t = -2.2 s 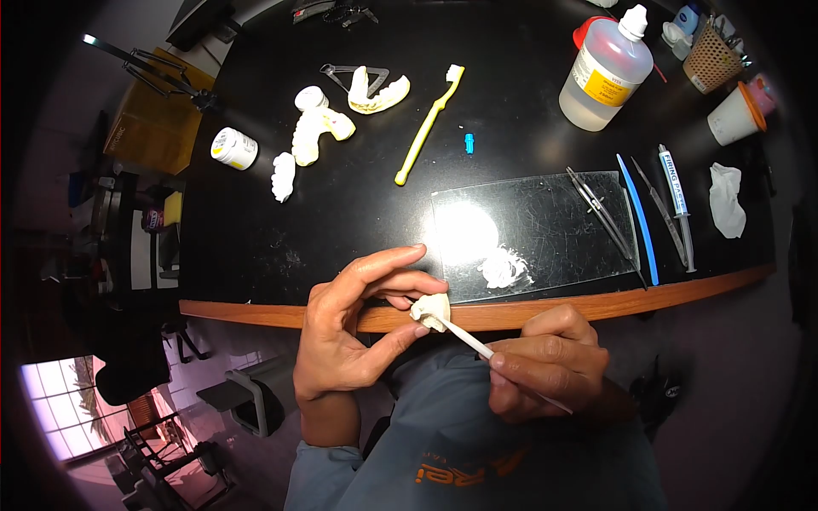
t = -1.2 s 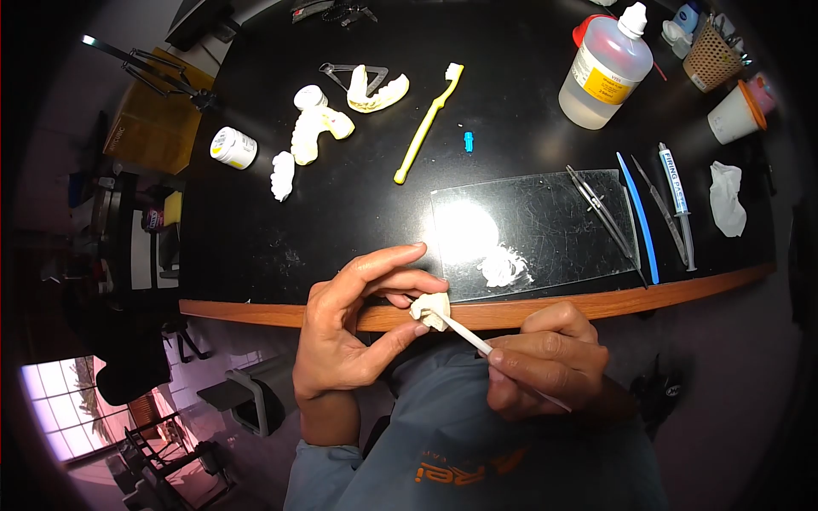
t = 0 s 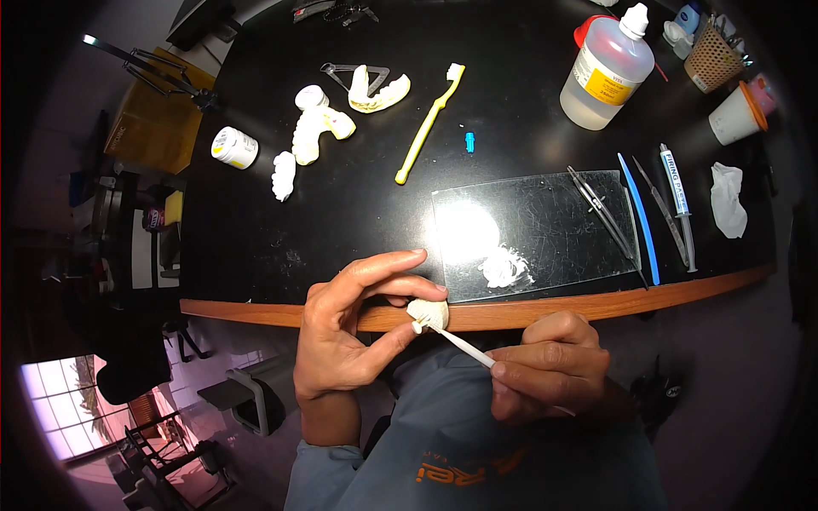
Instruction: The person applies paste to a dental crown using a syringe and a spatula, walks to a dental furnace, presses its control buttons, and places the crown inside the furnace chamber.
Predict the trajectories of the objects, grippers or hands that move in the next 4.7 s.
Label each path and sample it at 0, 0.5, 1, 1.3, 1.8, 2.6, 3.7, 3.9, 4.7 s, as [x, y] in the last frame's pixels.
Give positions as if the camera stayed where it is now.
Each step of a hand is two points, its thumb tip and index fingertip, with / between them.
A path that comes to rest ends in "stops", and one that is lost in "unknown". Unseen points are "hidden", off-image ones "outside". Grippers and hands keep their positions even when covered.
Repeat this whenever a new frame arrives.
dental crown on small white firing stand: [429, 313] [430, 313] [430, 313] [430, 313] [430, 313] hidden [430, 313] [430, 313] [405, 318]
white dental spatula: [496, 365] [496, 366] [496, 364] [496, 364] [498, 366] [496, 368] [497, 368] [497, 367] [570, 289]
right hand: [490, 378]/[493, 371] [491, 375]/[493, 370] [490, 376]/[494, 371] [488, 376]/[493, 370] [489, 382]/[495, 371] [487, 388]/[494, 375] [486, 385]/[495, 375] [485, 386]/[495, 373] [566, 299]/[562, 286]

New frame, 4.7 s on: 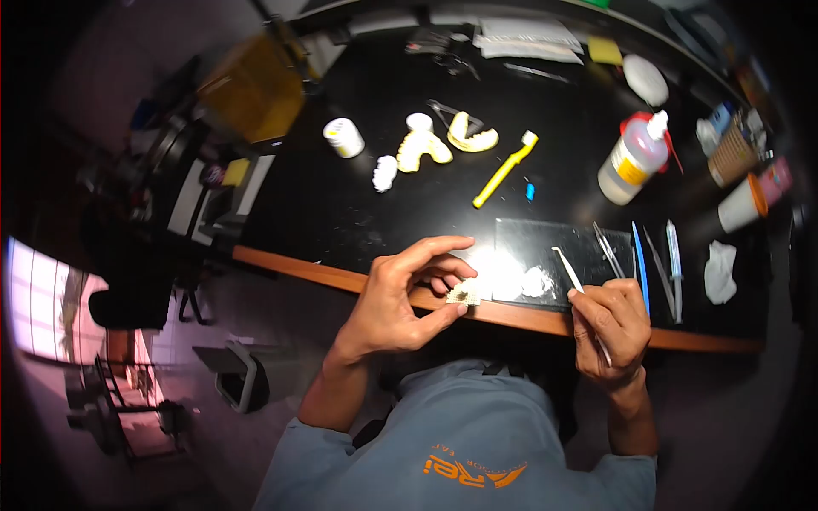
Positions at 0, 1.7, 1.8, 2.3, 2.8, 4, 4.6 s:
dental crown on small white firing stand: [464, 294] [143, 313] [122, 352] [109, 473] [117, 494] [82, 400] [76, 374]
left hand: [460, 308]/[467, 240] [149, 325]/[132, 285] [128, 365]/[109, 327] [111, 475]/[98, 461] [117, 495]/[112, 492] [82, 401]/[79, 399] [76, 374]/[74, 374]
right hand: [577, 307]/[577, 291] [222, 268]/[244, 286] [190, 272]/[197, 314] [104, 439]/[125, 468] [115, 483]/[130, 498] [79, 375]/[84, 381] [83, 363]/[84, 364]

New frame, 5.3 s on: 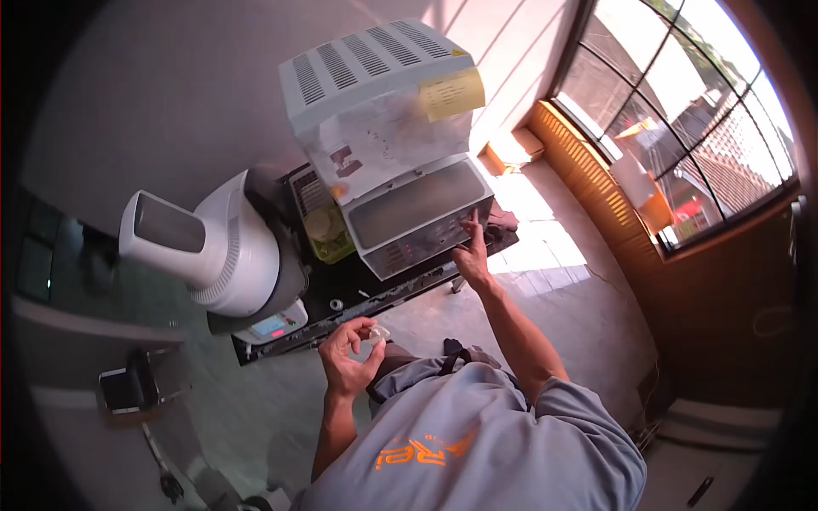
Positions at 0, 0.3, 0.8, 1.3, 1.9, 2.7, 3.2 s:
dental crown on small white firing stand: [380, 333] [390, 317] [373, 238] [374, 226] stops
left hand: [381, 343]/[359, 348] [394, 325]/[376, 332] [380, 242]/[369, 232] [378, 230]/[371, 222] [378, 230]/[370, 227] [392, 268]/[380, 270] [421, 423]/[431, 384]
right hand: [459, 252]/[462, 222] [468, 248]/[468, 228] [552, 295]/[552, 287] [563, 321]/[564, 310] [560, 314]/[559, 304] [555, 321]/[554, 312] [527, 328]/[524, 324]

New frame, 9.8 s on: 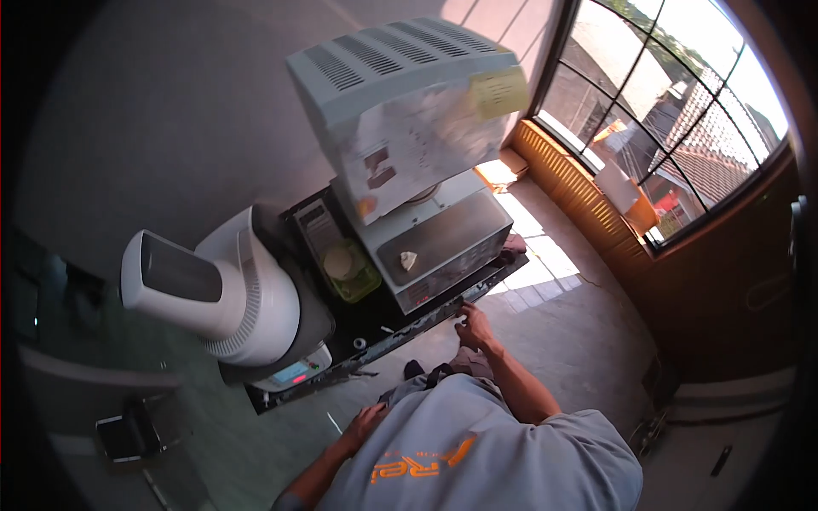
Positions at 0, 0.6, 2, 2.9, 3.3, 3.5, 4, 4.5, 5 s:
right hand: [459, 324]/[454, 309] [431, 275]/[433, 267] [410, 271]/[419, 250] [413, 283]/[417, 271] [448, 295]/[453, 292] [455, 306]/[459, 304] [480, 296]/[483, 293] [486, 290]/[488, 287] [457, 269]/[457, 259]

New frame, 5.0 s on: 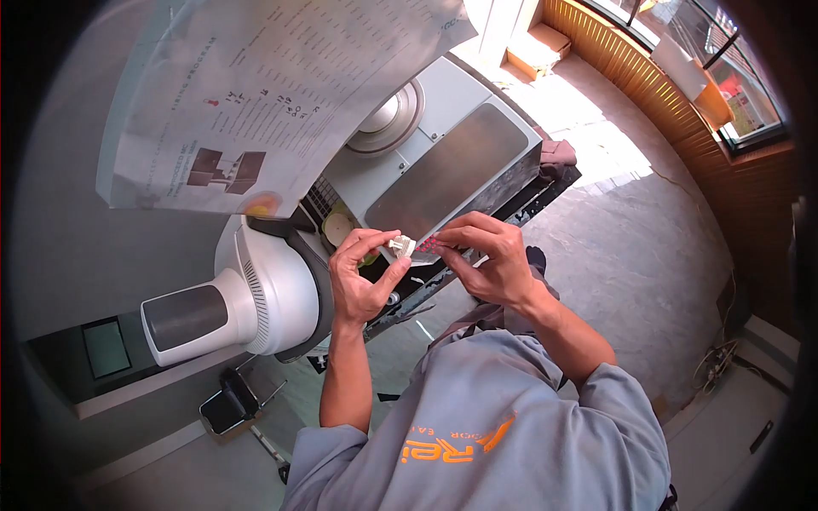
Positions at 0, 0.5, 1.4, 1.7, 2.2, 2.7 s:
dental crown on small white firing stand: [401, 247] [394, 266] [387, 276] [389, 248] [367, 109] hidden
left hand: [406, 261]/[397, 233] [396, 282]/[390, 251] [389, 291]/[381, 259] [378, 300]/[356, 260] [361, 331]/[352, 311] [358, 325]/[352, 306]
right hand: [445, 251]/[441, 239] [414, 274]/[408, 263] [406, 277]/[404, 272] [410, 252]/[406, 243] [378, 113]/[378, 105] [373, 104]/[375, 96]

